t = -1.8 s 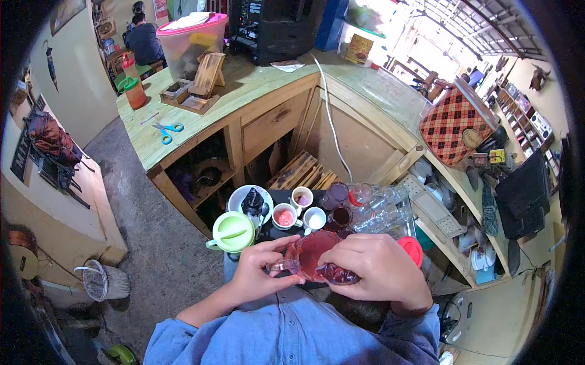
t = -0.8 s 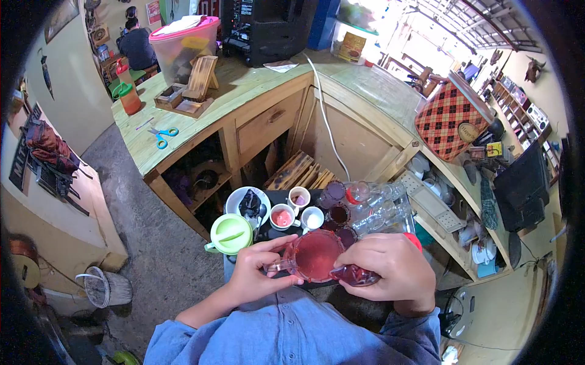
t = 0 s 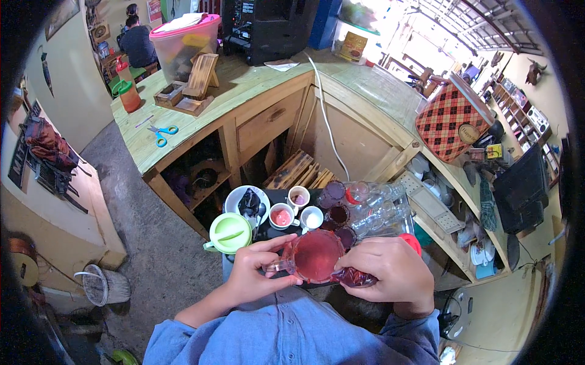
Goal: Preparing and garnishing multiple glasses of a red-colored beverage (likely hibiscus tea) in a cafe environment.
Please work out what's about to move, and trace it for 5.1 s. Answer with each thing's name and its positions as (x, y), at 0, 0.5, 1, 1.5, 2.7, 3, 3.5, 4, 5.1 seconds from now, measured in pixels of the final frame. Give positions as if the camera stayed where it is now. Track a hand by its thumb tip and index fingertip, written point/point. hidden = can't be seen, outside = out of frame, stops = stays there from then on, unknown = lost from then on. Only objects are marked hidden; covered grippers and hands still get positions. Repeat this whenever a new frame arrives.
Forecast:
glass mug of red drink: (317, 255) (317, 256) (314, 256) (318, 256) (303, 259) stops
piping bag of red sauce: (356, 276) (372, 270) (359, 269) (402, 258) (365, 254) (298, 220) (236, 206) stops
piping bag of dark sauce: (250, 203) (250, 203) (250, 203) (250, 203) (250, 203) (250, 203) (251, 202) (252, 200) (357, 237)
left hand: (297, 280)/(270, 275) (297, 279)/(267, 275) (296, 280)/(266, 276) (304, 277)/(278, 274) (296, 273)/(287, 269) (294, 276)/(284, 266) (272, 285)/(264, 275) (249, 270)/(239, 266) (287, 277)/(275, 259)
right hand: (346, 283)/(343, 268) (362, 277)/(359, 258) (351, 277)/(347, 259) (379, 267)/(391, 247) (370, 254)/(367, 235) (294, 214)/(305, 197) (237, 204)/(244, 202) (250, 202)/(257, 197) (373, 225)/(356, 224)

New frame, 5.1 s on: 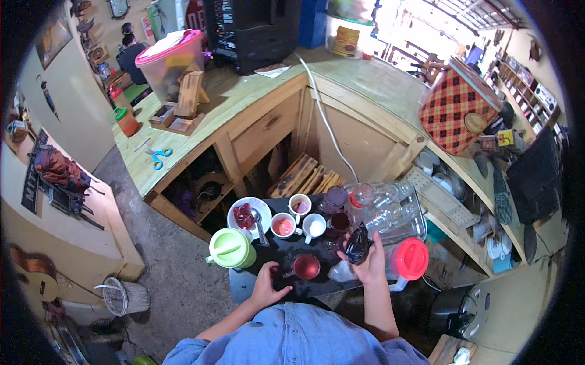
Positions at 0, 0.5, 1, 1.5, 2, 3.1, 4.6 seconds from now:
glass mug of red drink: (306, 266) (303, 266) (321, 273) (348, 287) (354, 295) (357, 300) (360, 310)
piping bag of dark sauce: (357, 245) (364, 282) (377, 288) (409, 295) (415, 303) (418, 305) (433, 295)
left hand: (291, 285)/(278, 268) (301, 280)/(293, 275) (313, 291)/(304, 281) (330, 304)/(300, 298) (331, 314)/(303, 305) (333, 317)/(305, 305) (333, 322)/(304, 308)
right hand: (375, 231)/(357, 232) (372, 268)/(363, 260) (366, 290)/(370, 272) (391, 307)/(399, 285) (398, 313)/(406, 296) (401, 317)/(406, 300) (416, 309)/(419, 292)

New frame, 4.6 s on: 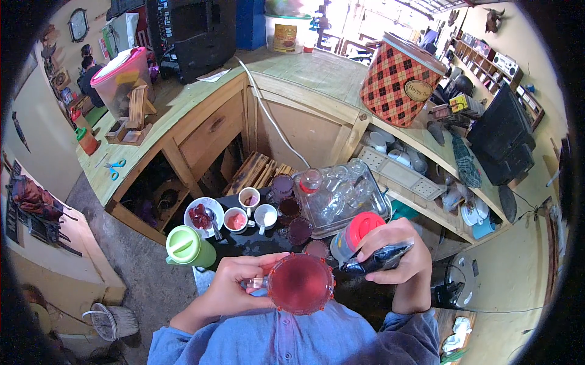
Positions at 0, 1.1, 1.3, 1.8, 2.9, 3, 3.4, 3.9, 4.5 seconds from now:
glass mug of red drink: (301, 284) (307, 292) (308, 292) (310, 295) (308, 294) (309, 294) (310, 295) (311, 294) (309, 287)
piping bag of dark sauce: (379, 259) (373, 256) (376, 253) (372, 250) (359, 242) (360, 242) (360, 244) (347, 244) (342, 227)
right hand: (365, 277)/(359, 258) (365, 275)/(352, 260) (369, 272)/(355, 257) (366, 270)/(349, 255) (358, 264)/(338, 249) (361, 263)/(341, 247) (360, 265)/(336, 250) (349, 263)/(325, 251) (343, 249)/(323, 234)

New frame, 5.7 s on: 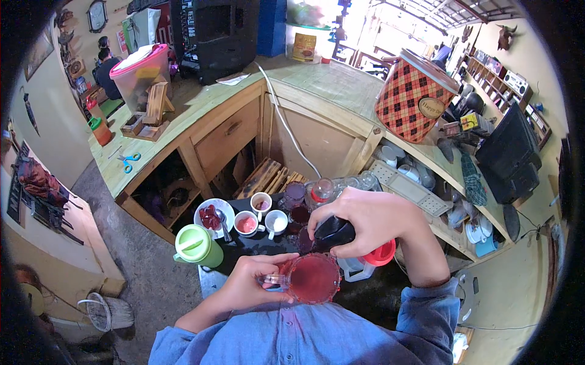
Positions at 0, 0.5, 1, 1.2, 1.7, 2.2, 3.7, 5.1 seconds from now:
glass mug of red drink: (313, 278) (308, 271) (306, 271) (306, 270) (288, 258) (270, 264) (265, 260) (268, 264)
piping bag of dark sauce: (333, 233) (332, 234) (326, 241) (325, 244) (363, 264) (370, 279) (352, 282) (287, 283)
left hand: (290, 301)/(291, 278) (287, 296)/(286, 274) (285, 292)/(283, 273) (285, 291)/(273, 276) (279, 278)/(264, 272) (270, 280)/(258, 279) (271, 275)/(253, 244) (275, 277)/(262, 252)
right hand: (338, 252)/(320, 234) (333, 252)/(318, 229) (324, 257)/(313, 230) (325, 259)/(315, 234) (355, 285)/(344, 259) (365, 299)/(362, 273) (367, 277)/(352, 263) (276, 284)/(281, 276)

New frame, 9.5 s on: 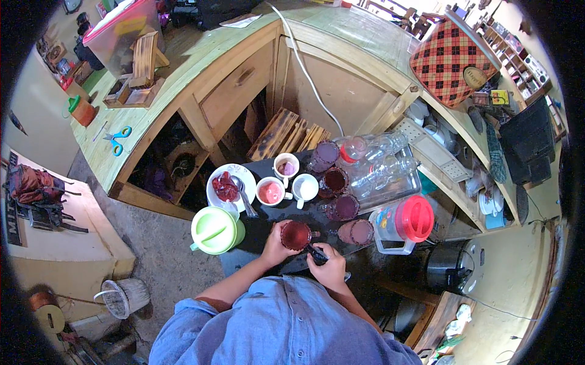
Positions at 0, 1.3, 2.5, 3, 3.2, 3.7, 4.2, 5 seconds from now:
piping bag of dark sauce: (318, 255) (319, 257) (325, 258) (330, 247) (328, 246) (329, 247) (329, 246) (330, 242)
right hand: (310, 254)/(316, 244) (311, 255)/(318, 245) (318, 259)/(320, 245) (316, 249)/(320, 240) (316, 248)/(319, 239) (317, 247)/(319, 239) stops

